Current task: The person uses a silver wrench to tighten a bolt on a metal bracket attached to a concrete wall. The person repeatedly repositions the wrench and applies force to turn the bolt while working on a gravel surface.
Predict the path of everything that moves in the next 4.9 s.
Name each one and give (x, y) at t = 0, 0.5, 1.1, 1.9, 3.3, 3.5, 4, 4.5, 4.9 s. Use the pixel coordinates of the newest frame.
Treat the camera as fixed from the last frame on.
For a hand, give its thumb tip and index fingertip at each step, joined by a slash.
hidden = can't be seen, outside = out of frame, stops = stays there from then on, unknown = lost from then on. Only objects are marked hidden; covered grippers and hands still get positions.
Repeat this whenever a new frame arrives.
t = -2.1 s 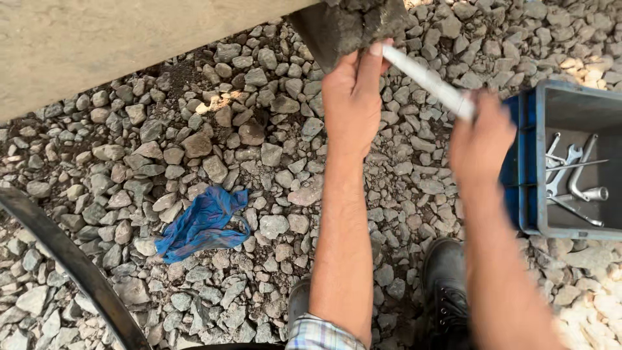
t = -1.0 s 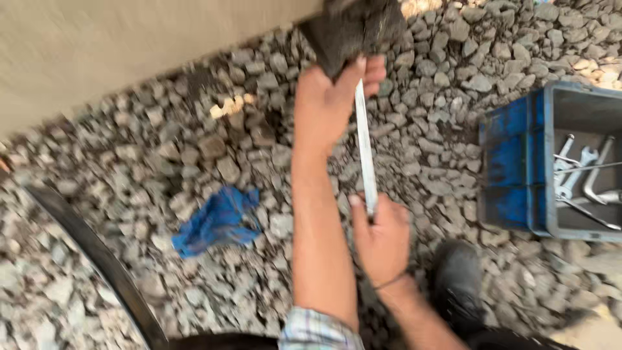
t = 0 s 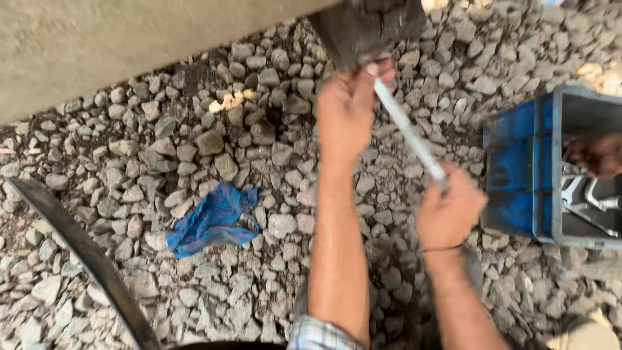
long silver wrench: (408, 131) (421, 117) (448, 80) (434, 106) (409, 125) (383, 135) (451, 51) (411, 126) (454, 60)
left hand: (373, 59)/(383, 55) (387, 59)/(400, 49) (393, 46)/(405, 42) (384, 56)/(395, 46) (381, 58)/(392, 54) (370, 54)/(379, 46) (389, 40)/(400, 38) (374, 57)/(384, 46) (398, 41)/(409, 36)
right hand: (435, 174)/(442, 169) (435, 159)/(448, 161) (484, 107)/(490, 103) (466, 144)/(474, 137) (423, 167)/(453, 168) (383, 196)/(389, 205) (486, 63)/(494, 65) (433, 171)/(446, 179) (490, 78)/(501, 81)

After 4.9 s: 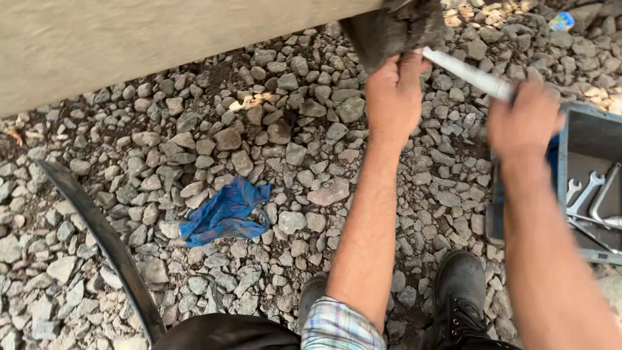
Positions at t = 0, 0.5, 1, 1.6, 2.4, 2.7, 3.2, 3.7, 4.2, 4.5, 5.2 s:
long silver wrench: (468, 74) (425, 129) (436, 115) (457, 83) (390, 144) (451, 105) (418, 142) (397, 135) (396, 143) (462, 73) (440, 85)
left hand: (416, 53)/(426, 49) (395, 70)/(406, 59) (399, 63)/(409, 57) (397, 63)/(409, 58) (393, 70)/(400, 80) (412, 72)/(421, 65) (403, 64)/(413, 55) (393, 67)/(400, 61) (382, 65)/(390, 60) (412, 55)/(420, 51) (395, 64)/(405, 57)
right hand: (502, 94)/(512, 97) (448, 176)/(457, 185) (444, 156)/(454, 171) (496, 97)/(503, 97) (378, 202)/(387, 210) (466, 142)/(483, 140) (420, 170)/(438, 173) (388, 186)/(396, 196) (396, 196)/(401, 206) (510, 112)/(517, 105) (462, 109)/(479, 124)

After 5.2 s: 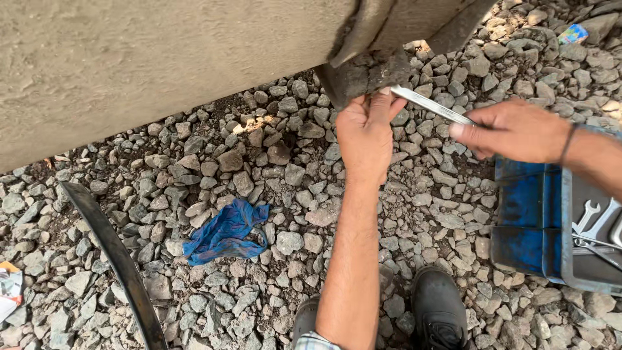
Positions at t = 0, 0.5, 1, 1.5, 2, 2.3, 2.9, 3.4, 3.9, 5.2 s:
long silver wrench: (434, 107) (367, 168) (420, 94) (424, 106) (360, 168) (392, 151) (404, 100) (419, 100) (430, 106) (441, 79)
left hand: (383, 91)/(393, 84) (364, 103)/(377, 108) (364, 90)/(373, 79) (364, 94)/(373, 84) (350, 102)/(364, 107) (358, 106)/(367, 101) (351, 97)/(356, 82) (417, 104)/(404, 86) (431, 90)/(425, 93) (404, 89)/(399, 83)
right hand: (461, 130)/(481, 144) (359, 198)/(364, 223) (429, 114)/(446, 112) (439, 138)/(459, 147) (344, 204)/(367, 225) (401, 191)/(416, 202) (413, 133)/(427, 132) (422, 125)/(438, 144) (427, 121)/(450, 143) (458, 72)/(475, 88)

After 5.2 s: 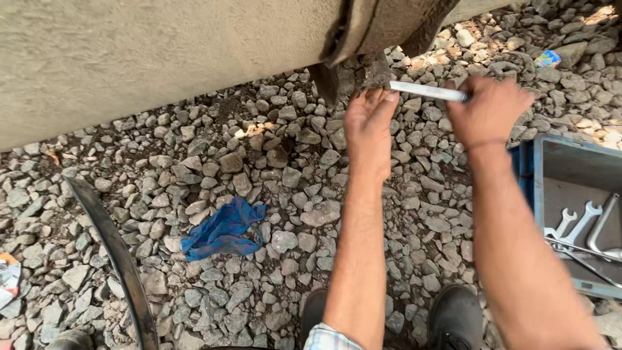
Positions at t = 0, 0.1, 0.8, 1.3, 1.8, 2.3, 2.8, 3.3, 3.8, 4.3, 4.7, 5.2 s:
long silver wrench: (428, 91) (427, 88) (372, 160) (430, 100) (420, 116) (405, 142) (424, 108) (389, 158) (390, 158) (431, 74) (428, 81) (371, 164)
left hand: (393, 98)/(390, 93) (391, 97)/(384, 91) (363, 108)/(370, 112) (381, 92)/(391, 93) (382, 97)/(393, 94) (373, 108)/(385, 109) (378, 92)/(390, 94) (364, 103)/(375, 108) (360, 104)/(370, 105) (380, 90)/(387, 89) (375, 92)/(385, 94) (372, 102)/(380, 105)
right hand: (444, 87)/(460, 102) (434, 91)/(451, 93) (371, 197)/(374, 210) (447, 96)/(466, 111) (411, 135)/(440, 144) (423, 178)/(435, 182) (446, 126)/(463, 127) (400, 202)/(407, 204) (400, 199)/(407, 205) (467, 83)/(465, 79) (449, 102)/(456, 99) (372, 191)/(391, 192)

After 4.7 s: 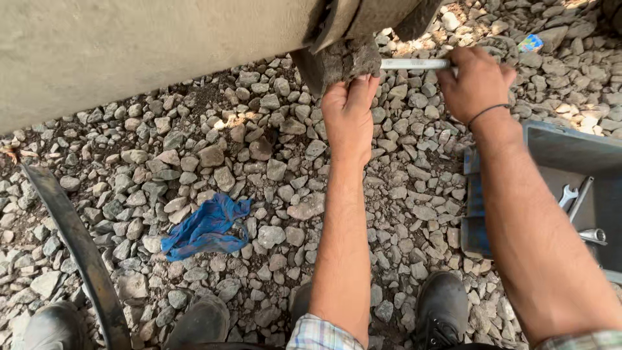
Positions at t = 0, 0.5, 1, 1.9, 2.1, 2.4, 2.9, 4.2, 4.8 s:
long silver wrench: (414, 64) (358, 152) (375, 150) (402, 101) (406, 88) (410, 54) (412, 88) (403, 95) (405, 122)
left hand: (360, 76)/(371, 78) (357, 86)/(365, 90) (357, 86)/(367, 95) (365, 81)/(377, 82) (363, 80)/(366, 86) (364, 82)/(370, 90) (440, 79)/(421, 73) (367, 84)/(374, 93) (382, 91)/(381, 93)
right hand: (435, 86)/(442, 82) (359, 180)/(378, 180) (377, 190)/(385, 202) (429, 119)/(435, 115) (432, 110)/(438, 108) (443, 57)/(442, 52) (420, 111)/(443, 102) (419, 112)/(428, 108) (418, 152)/(420, 165)

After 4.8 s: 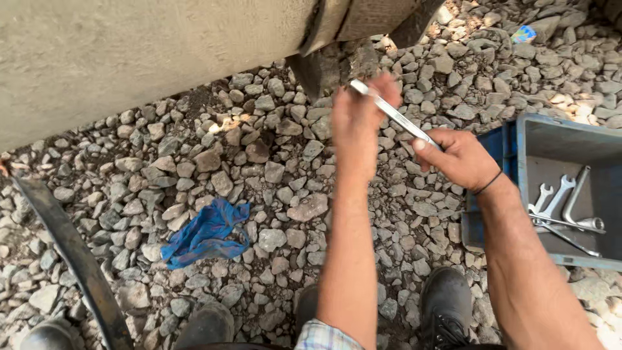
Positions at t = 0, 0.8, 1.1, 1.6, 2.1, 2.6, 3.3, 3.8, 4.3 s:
long silver wrench: (400, 119) (361, 151) (400, 103) (403, 101) (356, 127) (378, 147) (402, 94) (354, 158) (394, 119)
left hand: (377, 90)/(376, 91) (347, 98)/(355, 99) (363, 90)/(371, 84) (369, 94)/(359, 66) (396, 121)/(387, 133) (349, 93)/(361, 98) (402, 96)/(386, 74) (349, 132)/(359, 140) (352, 88)/(359, 86)
right hand: (415, 149)/(418, 161) (382, 184)/(375, 204) (441, 102)/(443, 132) (441, 84)/(446, 98) (367, 161)/(387, 167) (389, 172)/(397, 190) (416, 112)/(430, 118) (354, 197)/(360, 203) (409, 139)/(426, 145)

